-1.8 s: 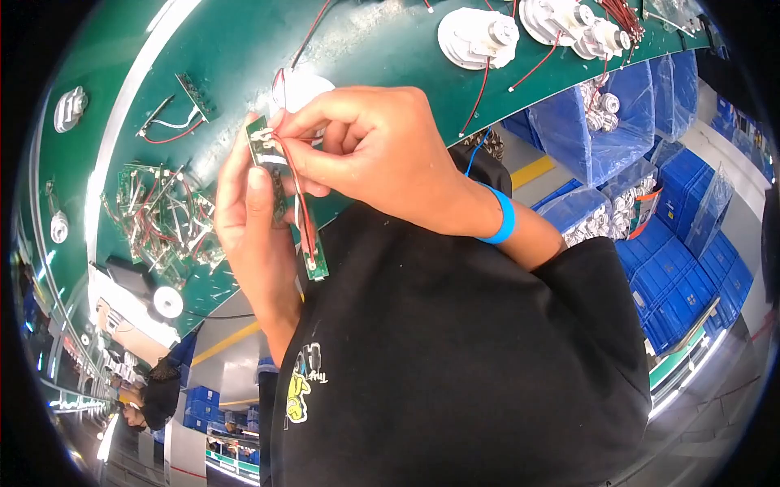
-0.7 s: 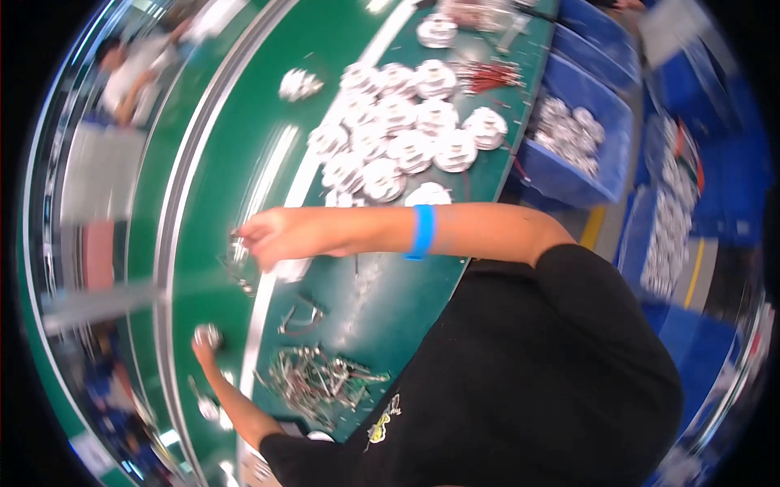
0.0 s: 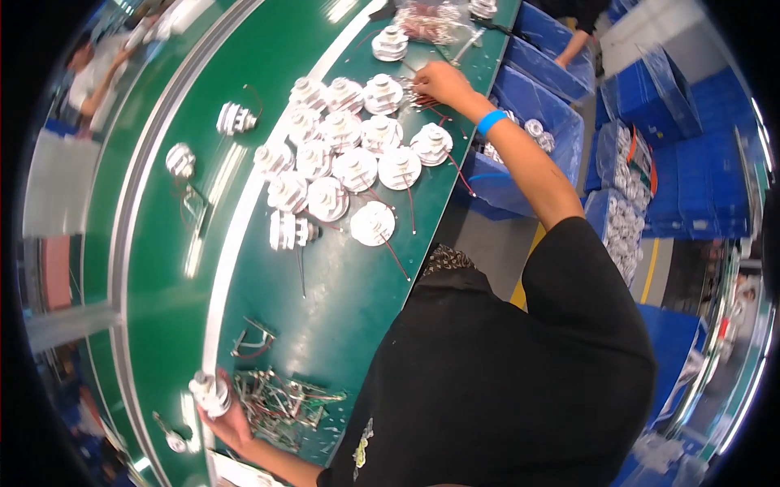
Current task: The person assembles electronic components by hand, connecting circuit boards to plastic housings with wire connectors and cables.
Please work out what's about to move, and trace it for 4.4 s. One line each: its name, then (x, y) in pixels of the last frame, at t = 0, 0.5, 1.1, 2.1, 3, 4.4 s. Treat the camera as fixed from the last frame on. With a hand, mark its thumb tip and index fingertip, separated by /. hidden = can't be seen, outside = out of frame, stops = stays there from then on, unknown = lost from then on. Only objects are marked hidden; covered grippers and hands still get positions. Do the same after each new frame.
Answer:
white round plastic housing: (210, 392) (321, 351) (310, 322) (317, 312) (312, 313) (320, 317)
red and black connector wire: hidden (433, 52) (347, 292) (330, 311) (330, 311) (379, 275)
left hand: (194, 403)/(196, 379) (333, 362)/(341, 305) (349, 317)/(298, 309) (343, 325)/(294, 311) (343, 325)/(294, 310) (259, 363)/(249, 351)
right hand: (416, 90)/(417, 87) (424, 53)/(423, 51) (350, 292)/(340, 291) (336, 313)/(337, 311) (335, 316)/(338, 316) (280, 298)/(272, 296)

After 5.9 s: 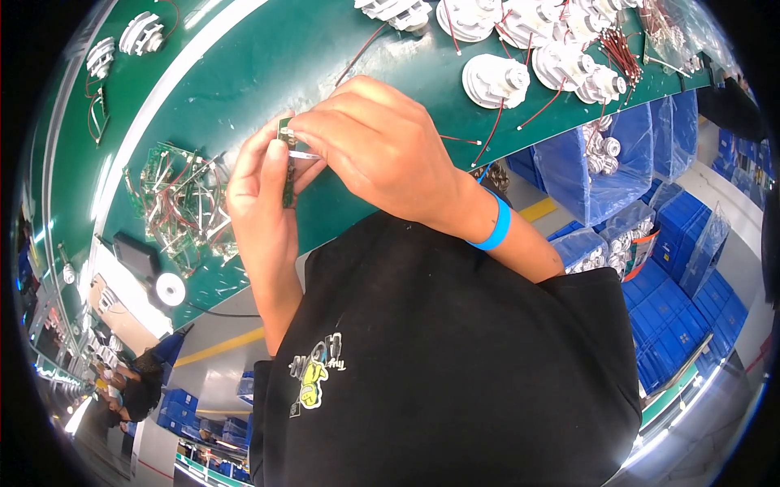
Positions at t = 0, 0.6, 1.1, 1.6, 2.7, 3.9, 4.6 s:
green circuit board pair with cables: (289, 158) (297, 141) (300, 137) (302, 143) (347, 176) (340, 186) (174, 2)
white round plastic housing: (141, 34) (141, 34) (141, 34) (141, 34) (141, 34) (141, 34) (89, 184)
red and black connector wire: (459, 139) (459, 139) (459, 139) (459, 139) (348, 140) hidden hidden
left hand: (272, 142)/(284, 120) (281, 148)/(286, 120) (288, 148)/(282, 117) (284, 147)/(282, 121) (304, 152)/(317, 116) (304, 157)/(310, 122) (73, 182)/(72, 174)
right hand: (319, 136)/(307, 121) (316, 142)/(335, 138) (320, 143)/(332, 136) (326, 144)/(326, 122) (357, 154)/(355, 151) (331, 153)/(351, 160) (287, 42)/(263, 22)

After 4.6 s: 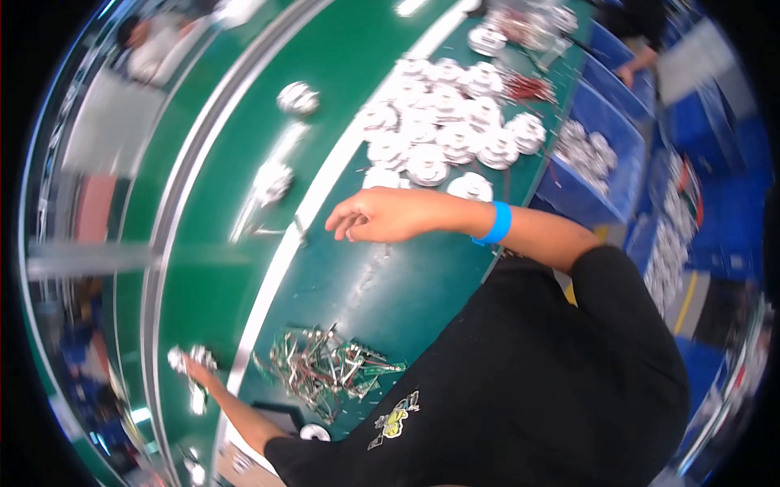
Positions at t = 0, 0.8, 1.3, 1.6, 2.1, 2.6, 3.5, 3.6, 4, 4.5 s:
white round plastic housing: (201, 359) (468, 251) (556, 124) (545, 114) stops
white round plastic housing: (297, 99) (297, 99) (297, 99) (310, 102) (477, 38) (489, 52) (442, 65) stops
left hand: (184, 356)/(181, 350) (329, 277)/(399, 242) (248, 116)/(242, 131) (294, 97)/(258, 99) (481, 63)/(464, 26) (499, 54)/(471, 34) (479, 68)/(446, 45) (476, 64)/(447, 40) (415, 7)/(406, 7) (381, 17)/(388, 6)
right hand: (353, 235)/(330, 226) (456, 293)/(447, 220) (540, 129)/(558, 111) (549, 125)/(552, 109) (544, 127)/(552, 118) (546, 125)/(552, 115) (542, 126)/(550, 115) (545, 125)/(550, 116) (543, 110)/(546, 105) (560, 111)/(565, 109)

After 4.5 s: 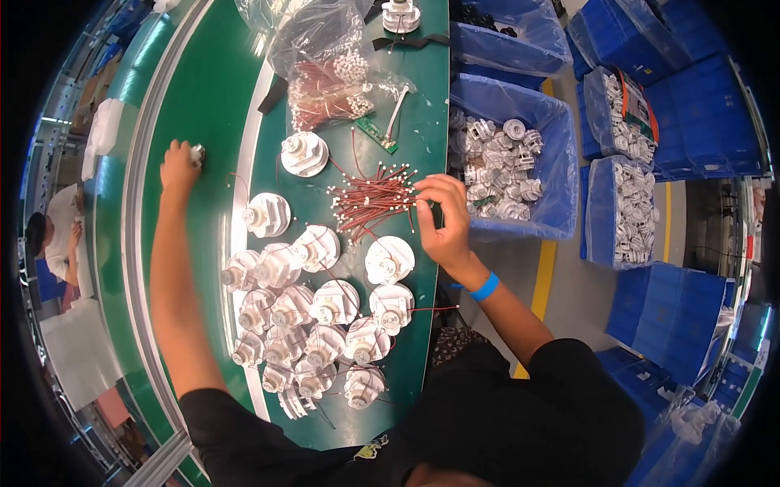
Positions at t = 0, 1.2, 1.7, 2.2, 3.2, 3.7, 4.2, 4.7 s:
white round plastic housing: (195, 155) (331, 464) (344, 454) (329, 441) (349, 445) (348, 445) (350, 443) (341, 446)
red and black connector wire: (408, 195) (396, 338) (364, 445) (357, 441) (364, 434) (358, 436) (365, 431) (361, 417)
left hand: (189, 165)/(187, 145) (353, 440)/(318, 444) (367, 451)/(325, 443) (374, 451)/(332, 464) (369, 432)/(331, 438) (367, 430)/(330, 437) (374, 424)/(334, 435) outside
right hand: (416, 203)/(421, 197) (389, 341)/(378, 324) (367, 445)/(364, 440) (370, 439)/(370, 434) (360, 440)/(362, 439) (359, 440)/(361, 438) (361, 433)/(363, 432) (352, 421)/(354, 412)

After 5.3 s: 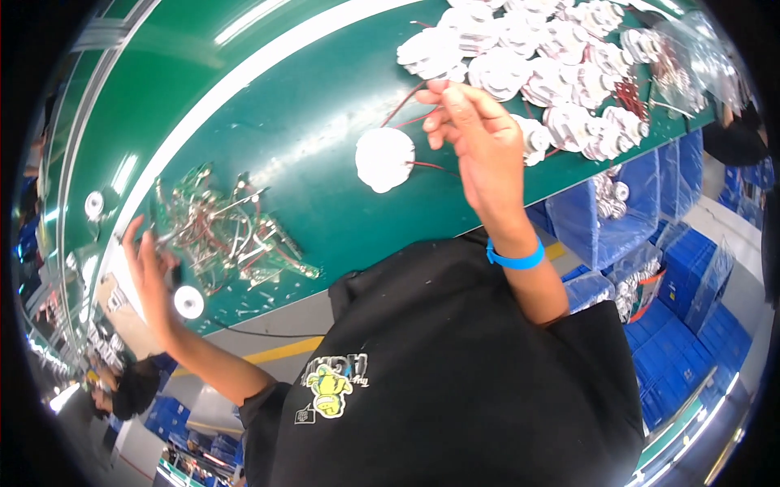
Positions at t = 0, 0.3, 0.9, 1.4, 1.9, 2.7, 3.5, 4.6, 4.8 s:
green circuit board pair with cables: (165, 241) (175, 243) (200, 254) (339, 203) (345, 208) (362, 216) (334, 198) (354, 221) (358, 228)
left hand: (145, 234)/(140, 219) (167, 250)/(153, 223) (153, 263)/(190, 229) (322, 189)/(351, 162) (334, 197)/(358, 168) (352, 214)/(352, 182) (297, 187)/(304, 159) (316, 194)/(347, 169) (332, 183)/(356, 159)
right hand: (452, 94)/(433, 83) (447, 105)/(437, 91) (423, 134)/(422, 124) (371, 210)/(360, 191) (381, 208)/(367, 190) (358, 194)/(351, 165) (467, 187)/(470, 164) (467, 170)/(468, 164) (400, 204)/(406, 191)

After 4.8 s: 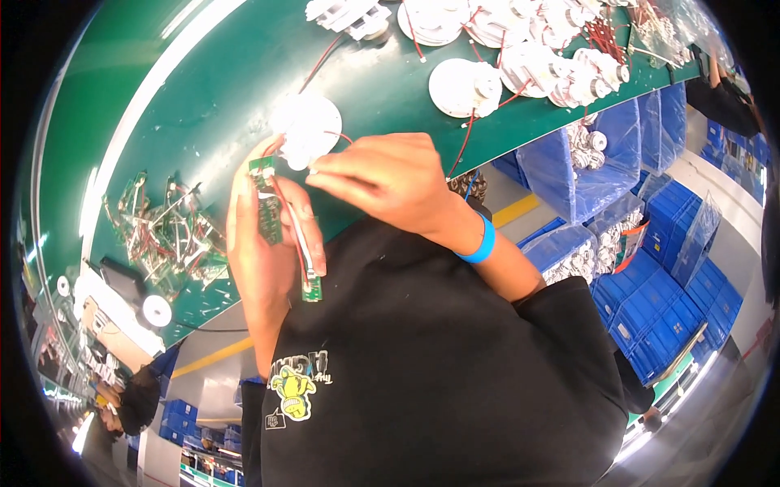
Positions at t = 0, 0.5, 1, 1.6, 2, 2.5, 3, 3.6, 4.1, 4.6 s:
white round plastic housing: (307, 128) (307, 128) (307, 128) (307, 128) (307, 128) (307, 128) (307, 128) (192, 56) (133, 23) (133, 23)
green circuit board pair with cables: (280, 217) (296, 218) (298, 217) (288, 227) (282, 232) (285, 231) (255, 220) (83, 137) (110, 92) (135, 60)
white round plastic housing: (347, 15) (347, 15) (347, 15) (347, 15) (347, 15) (347, 15) (347, 15) (347, 15) (347, 15) (250, 54)
red and black connector wire: (341, 138) (324, 140) (329, 138) (322, 139) (319, 173) hidden hidden hidden hidden hidden
left hand: (238, 174)/(271, 137) (249, 183)/(293, 143) (265, 188)/(289, 144) (264, 183)/(284, 149) (250, 186)/(297, 161) (253, 184)/(301, 163) (239, 183)/(268, 174) unknown
right hand: (323, 181)/(326, 165) (311, 188)/(299, 177) (315, 185)/(305, 177) (311, 185)/(305, 178) (295, 196)/(288, 168) (297, 198)/(299, 190) (292, 196)/(277, 179) (614, 79)/(619, 72) (605, 59)/(607, 60) (620, 82)/(619, 84)

